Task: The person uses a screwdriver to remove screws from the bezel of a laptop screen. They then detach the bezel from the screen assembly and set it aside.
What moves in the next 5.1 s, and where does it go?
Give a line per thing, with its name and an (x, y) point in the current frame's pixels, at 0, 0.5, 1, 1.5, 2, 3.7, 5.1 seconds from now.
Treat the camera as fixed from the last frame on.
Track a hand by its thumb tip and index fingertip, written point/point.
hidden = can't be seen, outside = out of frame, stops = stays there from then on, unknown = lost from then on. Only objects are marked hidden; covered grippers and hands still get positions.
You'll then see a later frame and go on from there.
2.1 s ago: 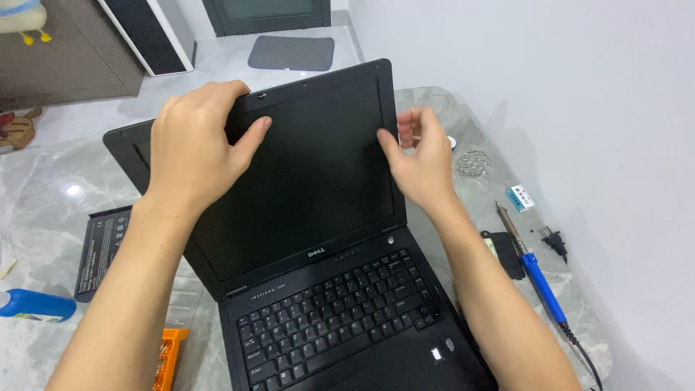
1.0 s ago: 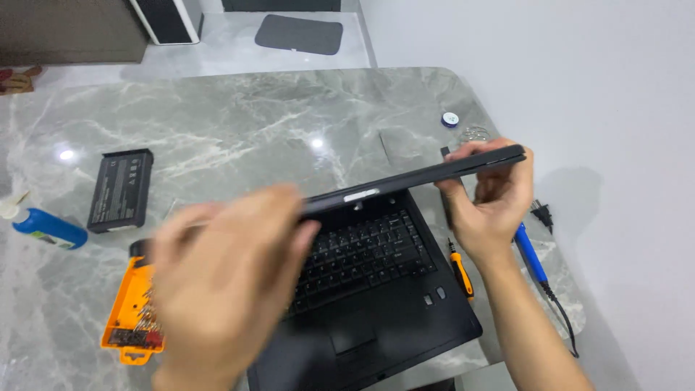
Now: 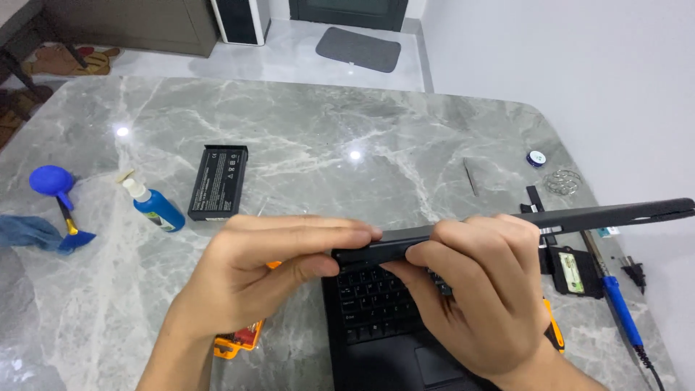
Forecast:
black Dell laptop: (424, 282) (406, 272) (420, 262) (415, 261) (471, 254) (518, 273) (501, 187)
left hand: (336, 264)/(362, 236) (338, 277)/(361, 242) (355, 302)/(363, 274) (341, 285)/(364, 268) (346, 283)/(368, 260) (526, 287)/(532, 241) (477, 102)/(484, 89)
right hand: (393, 251)/(416, 252) (395, 257)/(409, 264) (446, 279)/(423, 306) (439, 264)/(415, 292) (417, 283)/(387, 275) (529, 296)/(583, 262) (495, 289)/(495, 260)

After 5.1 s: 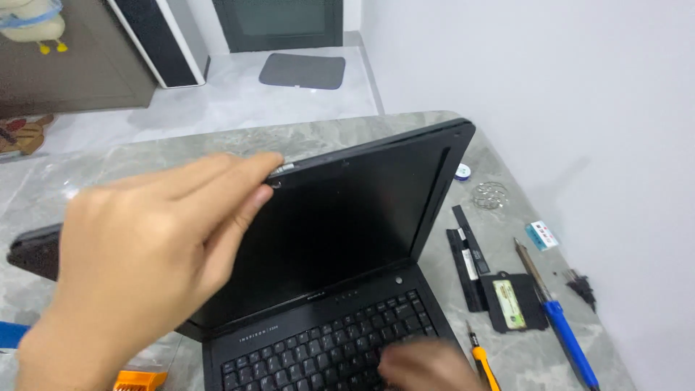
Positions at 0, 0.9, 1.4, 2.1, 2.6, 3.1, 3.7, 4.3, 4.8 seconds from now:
black Dell laptop: (315, 293) (282, 368) (278, 372) (278, 375) (314, 365) (304, 368) (285, 361) stops
orange and black screwdriver: (483, 365) (483, 365) (483, 365) (483, 365) outside (611, 305) (498, 98) (458, 87) (468, 91)
left hand: (258, 187)/(273, 164) (269, 205)/(246, 245) (315, 193)/(238, 237) (319, 197)/(254, 245) (318, 191)/(219, 213) (322, 194)/(228, 212) (321, 196)/(224, 223) stops
right hand: (395, 375)/(391, 337) (279, 234)/(332, 200) (259, 244)/(331, 207) (265, 247)/(314, 164) outside/(481, 390) (596, 337)/(604, 313) (439, 116)/(533, 45) (395, 127)/(462, 36) (410, 131)/(472, 56)

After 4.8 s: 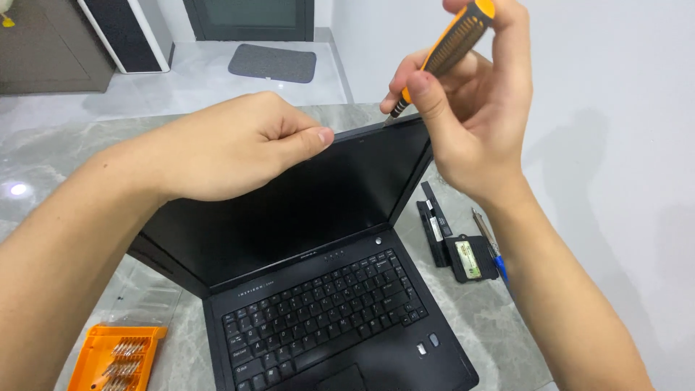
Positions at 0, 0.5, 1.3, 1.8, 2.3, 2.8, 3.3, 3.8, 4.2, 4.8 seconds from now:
orange and black screwdriver: (443, 56) (471, 78) (452, 46) (427, 27) (506, 56) (492, 44) (433, 30) (422, 48) (491, 79) (498, 89)
right hand: (411, 69)/(449, 22) (436, 78)/(479, 54) (399, 75)/(440, 19) (390, 56)/(410, 16) (456, 76)/(491, 54) (433, 67)/(465, 40) (399, 57)/outside (394, 60)/(401, 23) (430, 91)/(490, 59) (429, 96)/(478, 76)

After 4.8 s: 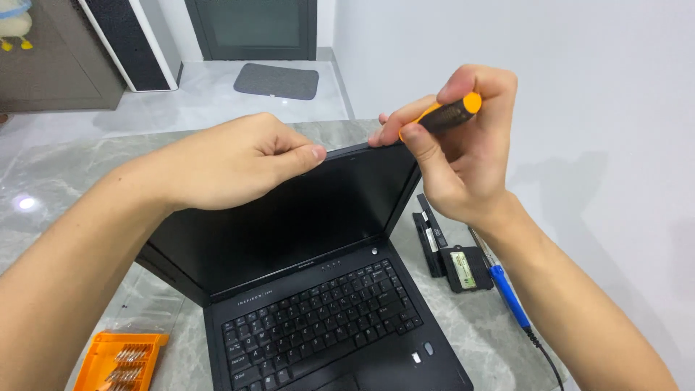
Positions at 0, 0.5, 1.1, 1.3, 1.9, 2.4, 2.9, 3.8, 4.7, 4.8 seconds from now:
orange and black screwdriver: (440, 117) (455, 97) (425, 87) (421, 91) (420, 89) (406, 76) (383, 78) (413, 89) (394, 82) (374, 80)
left hand: (326, 152)/(264, 163) (326, 151)/(262, 162) (327, 153)/(263, 164) (324, 152)/(263, 164) (324, 150)/(264, 160) (326, 154)/(263, 164) (325, 156)/(263, 161) (323, 144)/(260, 153) (269, 182)/(263, 159) (261, 184)/(266, 153)
right hand: (408, 117)/(449, 100) (435, 86)/(465, 72) (400, 87)/(430, 67) (394, 91)/(425, 69) (396, 90)/(419, 74) (383, 76)/(401, 65) (363, 74)/(379, 70) (384, 87)/(402, 77) (372, 72)/(388, 63) (355, 70)/(371, 64)

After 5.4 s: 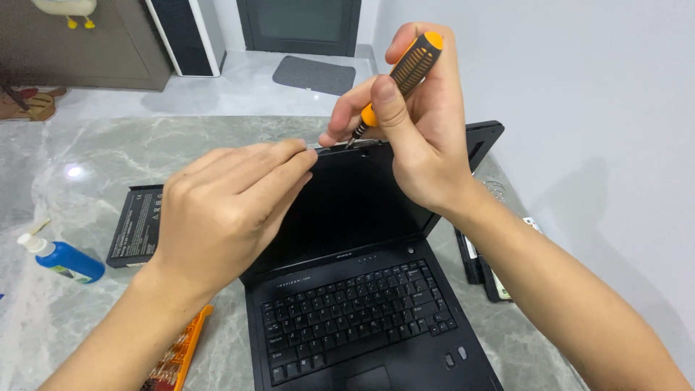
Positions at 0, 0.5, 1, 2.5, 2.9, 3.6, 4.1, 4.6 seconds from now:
black Dell laptop: (342, 260) (339, 260) (340, 268) (309, 276) (294, 277) (290, 279) stops
orange and black screwdriver: (397, 83) (403, 81) (377, 79) (282, 78) (196, 92) (180, 82) (177, 79) (218, 80)
left hand: (308, 165)/(311, 156) (310, 167)/(312, 162) (306, 174)/(306, 162) (218, 193)/(182, 179) (214, 194)/(186, 182) (210, 193)/(189, 182) stops
right hand: (380, 79)/(393, 69) (377, 76)/(393, 70) (354, 62)/(368, 73) (254, 74)/(273, 70) (161, 94)/(192, 80) (134, 90)/(165, 80) (134, 82)/(164, 80) (179, 68)/(210, 81)

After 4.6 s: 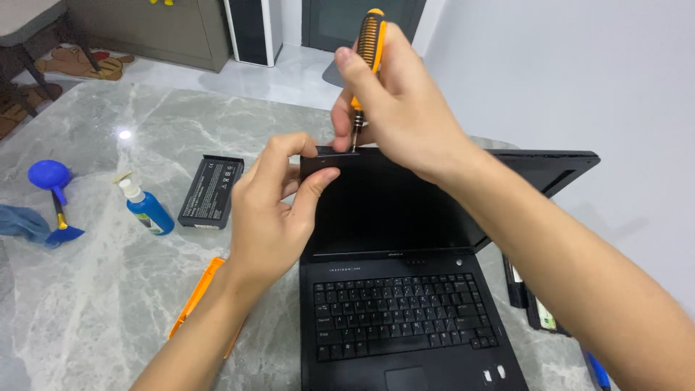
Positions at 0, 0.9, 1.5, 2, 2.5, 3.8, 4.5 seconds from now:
black Dell laptop: (394, 258) (395, 260) (399, 258) (410, 265) (412, 266) (403, 257) (406, 256)
orange and black screwdriver: (366, 67) (386, 71) (387, 78) (387, 73) (379, 76) (342, 70) (343, 62)
left hand: (330, 170)/(314, 159) (331, 169)/(312, 163) (331, 170)/(313, 156) (362, 109)/(358, 62) (390, 91)/(387, 71) (358, 88)/(349, 102) (366, 51)/(332, 94)
right hand: (341, 52)/(355, 67) (358, 63)/(375, 75) (357, 92)/(371, 84) (361, 97)/(362, 91) (358, 119)/(350, 122) (442, 143)/(432, 158) (443, 146)/(433, 160)

